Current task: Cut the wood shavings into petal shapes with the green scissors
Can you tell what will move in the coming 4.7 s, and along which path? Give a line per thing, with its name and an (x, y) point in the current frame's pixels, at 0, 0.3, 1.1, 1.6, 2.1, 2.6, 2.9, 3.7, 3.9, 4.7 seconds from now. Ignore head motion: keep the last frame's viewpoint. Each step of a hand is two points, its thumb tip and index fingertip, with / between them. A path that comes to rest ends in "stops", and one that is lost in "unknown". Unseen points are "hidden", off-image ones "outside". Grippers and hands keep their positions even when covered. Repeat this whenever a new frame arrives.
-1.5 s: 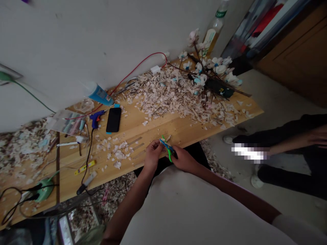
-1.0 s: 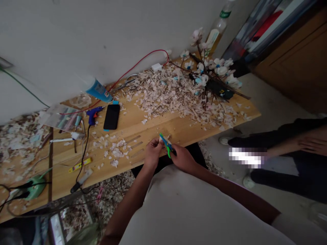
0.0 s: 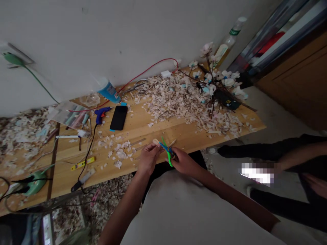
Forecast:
green and blue scissors: (168, 151) (168, 152) (167, 149) (168, 150) (170, 149) (170, 151) (169, 151) (171, 150) (171, 150) (176, 148)
pale wood shaving piece: (156, 142) (159, 142) (160, 142) (160, 141) (162, 140) (162, 142) (162, 142) (164, 141) stops
left hand: (161, 145)/(160, 145) (163, 145)/(162, 145) (165, 145)/(164, 144) (166, 146)/(164, 144) (168, 145)/(166, 145) (166, 145)/(166, 145) (167, 146)/(167, 146) (168, 144)/(167, 145) (169, 144)/(168, 145) (172, 145)/(168, 145)
right hand: (167, 159)/(169, 157) (167, 161)/(170, 158) (168, 158)/(169, 155) (171, 158)/(171, 156) (173, 157)/(173, 156) (172, 159)/(172, 157) (171, 159)/(172, 158) (175, 157)/(174, 157) stops

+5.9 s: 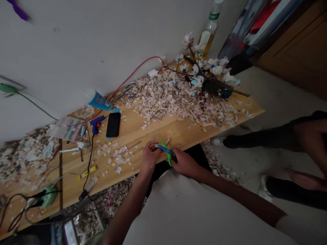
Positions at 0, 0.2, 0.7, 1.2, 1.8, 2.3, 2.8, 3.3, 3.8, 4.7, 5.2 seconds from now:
left hand: (163, 149)/(157, 144) (163, 149)/(157, 144) (163, 150)/(157, 145) (163, 148)/(161, 147) (162, 149)/(162, 148) (162, 152)/(162, 150) (162, 152)/(163, 150) (161, 153)/(163, 153) (160, 154)/(162, 154) (159, 143)/(158, 142) (160, 146)/(159, 144)

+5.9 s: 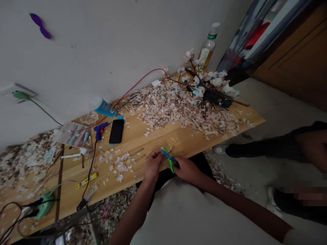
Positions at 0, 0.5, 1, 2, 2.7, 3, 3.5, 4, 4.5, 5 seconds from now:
green and blue scissors: (169, 159) (170, 159) (170, 158) (171, 160) (169, 160) (168, 160) (168, 160) (163, 163) (167, 160) (172, 154)
pale wood shaving piece: (162, 150) (163, 150) (164, 151) (163, 154) (162, 151) (160, 153) (160, 153) (155, 157) (160, 156) (167, 145)
left hand: (165, 152)/(164, 152) (166, 153)/(165, 153) (167, 153)/(165, 152) (168, 155)/(165, 153) (166, 153)/(166, 154) (166, 155)/(165, 156) (164, 155)/(164, 155) (158, 158)/(159, 159) (161, 155)/(162, 156) (169, 147)/(168, 147)
right hand: (172, 166)/(172, 165) (172, 167)/(174, 166) (173, 167)/(175, 165) (172, 169)/(174, 165) (170, 167)/(171, 166) (169, 169)/(171, 167) (168, 169)/(170, 167) (165, 172)/(167, 170) (171, 167)/(171, 167) (174, 162)/(176, 161)

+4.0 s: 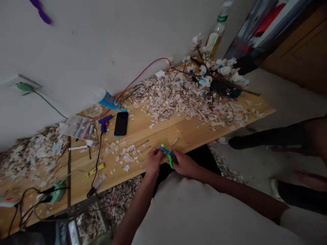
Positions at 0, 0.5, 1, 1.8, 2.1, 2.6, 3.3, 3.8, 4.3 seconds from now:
green and blue scissors: (169, 154) (173, 151) (178, 145) (179, 145) (178, 148) (165, 159) (162, 160) (180, 145) (184, 148)
pale wood shaving piece: (161, 148) (165, 146) (172, 136) (171, 133) (170, 142) (157, 153) (150, 156) (172, 141) (178, 143)
left hand: (164, 149)/(164, 149) (167, 145)/(167, 147) (175, 137)/(174, 137) (174, 135)/(172, 134) (173, 144)/(172, 142) (158, 156)/(159, 154) (153, 156)/(152, 155) (172, 139)/(171, 139) (180, 143)/(179, 142)
right hand: (171, 162)/(173, 160) (176, 157)/(177, 157) (180, 153)/(182, 151) (179, 152)/(181, 151) (178, 158)/(181, 155) (164, 167)/(168, 164) (163, 168)/(165, 165) (180, 153)/(182, 152) (186, 155)/(189, 154)

